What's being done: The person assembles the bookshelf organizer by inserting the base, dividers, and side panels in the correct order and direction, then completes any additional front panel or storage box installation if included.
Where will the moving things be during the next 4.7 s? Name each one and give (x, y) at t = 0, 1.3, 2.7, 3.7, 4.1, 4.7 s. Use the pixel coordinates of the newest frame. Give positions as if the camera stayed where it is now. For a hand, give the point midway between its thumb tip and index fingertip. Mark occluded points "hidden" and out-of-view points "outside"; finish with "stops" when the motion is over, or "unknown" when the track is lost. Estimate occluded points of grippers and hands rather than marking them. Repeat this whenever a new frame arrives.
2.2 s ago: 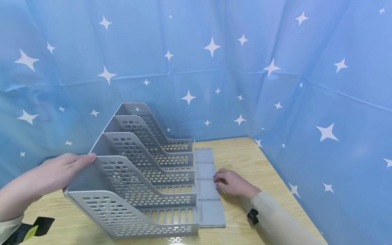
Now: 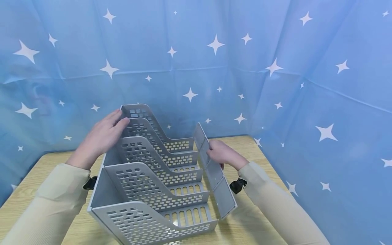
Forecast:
right hand: (213, 152) (211, 149) (206, 153) (205, 157) (205, 156) (207, 152)

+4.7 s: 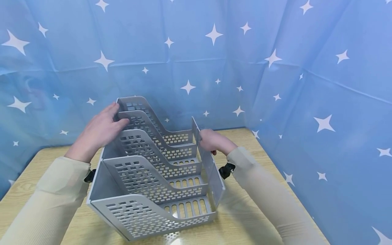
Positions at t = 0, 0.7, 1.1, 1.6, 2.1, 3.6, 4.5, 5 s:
long gray front panel: (207, 162) (208, 166) (208, 166) (208, 167) (207, 169) (206, 172) (206, 172) (205, 193)
right hand: (206, 146) (206, 149) (207, 147) (206, 149) (205, 155) (204, 154) (204, 153) (221, 152)

